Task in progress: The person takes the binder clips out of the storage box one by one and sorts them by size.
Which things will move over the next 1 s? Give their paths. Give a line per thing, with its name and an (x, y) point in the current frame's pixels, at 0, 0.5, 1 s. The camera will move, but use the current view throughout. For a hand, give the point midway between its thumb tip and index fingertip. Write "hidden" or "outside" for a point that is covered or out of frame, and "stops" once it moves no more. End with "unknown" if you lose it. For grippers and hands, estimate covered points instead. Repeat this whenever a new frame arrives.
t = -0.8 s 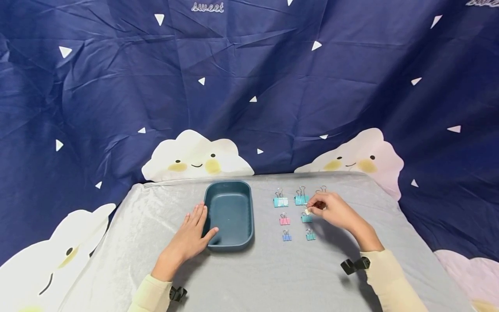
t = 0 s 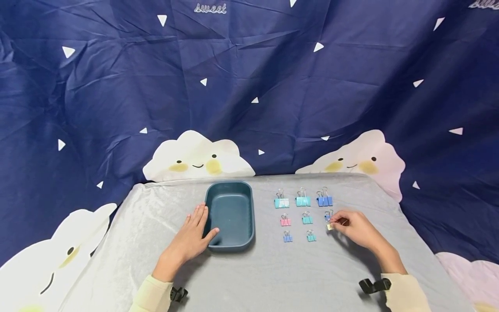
right hand: (336, 224) (341, 233) (340, 234)

